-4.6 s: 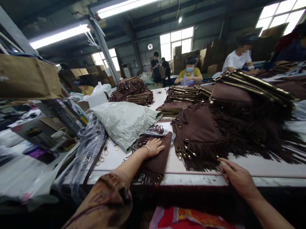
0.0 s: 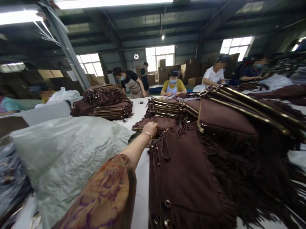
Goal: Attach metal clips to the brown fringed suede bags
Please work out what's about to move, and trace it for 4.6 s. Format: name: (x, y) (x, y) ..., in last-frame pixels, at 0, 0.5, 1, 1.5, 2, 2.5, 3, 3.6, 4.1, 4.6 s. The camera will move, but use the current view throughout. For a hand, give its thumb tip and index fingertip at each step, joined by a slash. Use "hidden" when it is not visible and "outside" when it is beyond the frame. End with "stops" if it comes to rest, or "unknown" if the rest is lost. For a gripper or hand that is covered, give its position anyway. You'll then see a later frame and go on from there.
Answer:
brown fringed suede bag: (158, 123) (157, 123) outside outside hidden hidden hidden outside outside outside
left hand: (156, 128)/(158, 126) (155, 122)/(157, 120) (116, 169)/(122, 147) outside outside outside outside outside unknown

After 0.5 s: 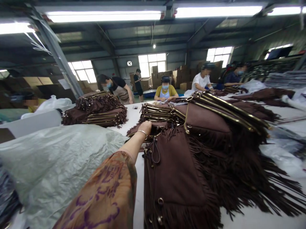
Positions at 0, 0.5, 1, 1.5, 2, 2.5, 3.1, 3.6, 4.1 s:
brown fringed suede bag: (151, 128) outside hidden hidden hidden hidden hidden hidden outside
left hand: (149, 127)/(151, 126) (113, 169)/(118, 151) outside outside outside outside outside outside unknown

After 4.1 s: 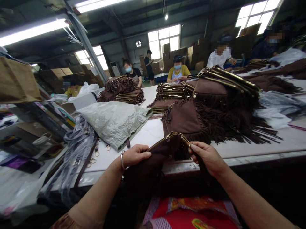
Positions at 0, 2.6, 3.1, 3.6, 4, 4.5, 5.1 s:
brown fringed suede bag: (148, 167) (180, 121) stops
brown fringed suede bag: hidden (146, 111) (155, 185) (150, 181) (156, 182) (161, 191) (173, 195)
brown wrist strap with gold clip: hidden hidden (127, 144) (127, 144) (129, 144) (147, 158) (169, 163)
left hand: (153, 155)/(152, 158) (136, 98)/(139, 100) (140, 171)/(146, 169) (143, 177)/(143, 177) (154, 190)/(154, 188) (154, 189)/(156, 189) (164, 180)/(165, 185)

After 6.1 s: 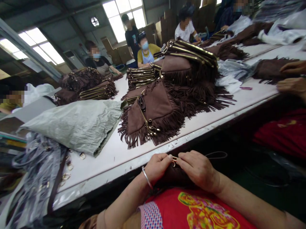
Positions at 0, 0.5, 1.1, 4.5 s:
brown fringed suede bag: (172, 177) (177, 181) (179, 182) hidden
left hand: (173, 158)/(173, 166) (177, 164)/(175, 170) (172, 164)/(172, 169) (97, 84)/(102, 97)
right hand: (182, 164)/(177, 162) (180, 163)/(174, 160) (179, 163)/(177, 166) (179, 119)/(178, 112)

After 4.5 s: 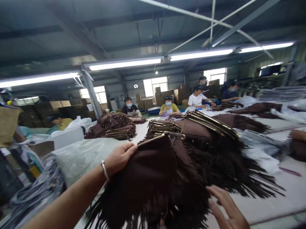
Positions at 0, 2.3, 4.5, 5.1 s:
brown fringed suede bag: (146, 172) outside outside outside
left hand: (139, 146)/(137, 155) outside outside outside
right hand: (210, 203)/(207, 189) outside unknown

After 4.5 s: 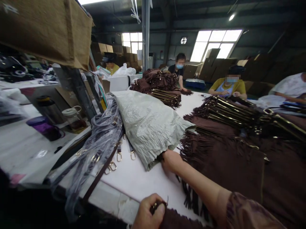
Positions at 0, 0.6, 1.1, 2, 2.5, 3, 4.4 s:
brown fringed suede bag: (177, 221) outside outside hidden hidden hidden hidden
brown wrist strap with gold clip: hidden (195, 204) (192, 200) outside outside hidden outside
left hand: (164, 205)/(164, 211) (170, 220)/(170, 227) outside unknown

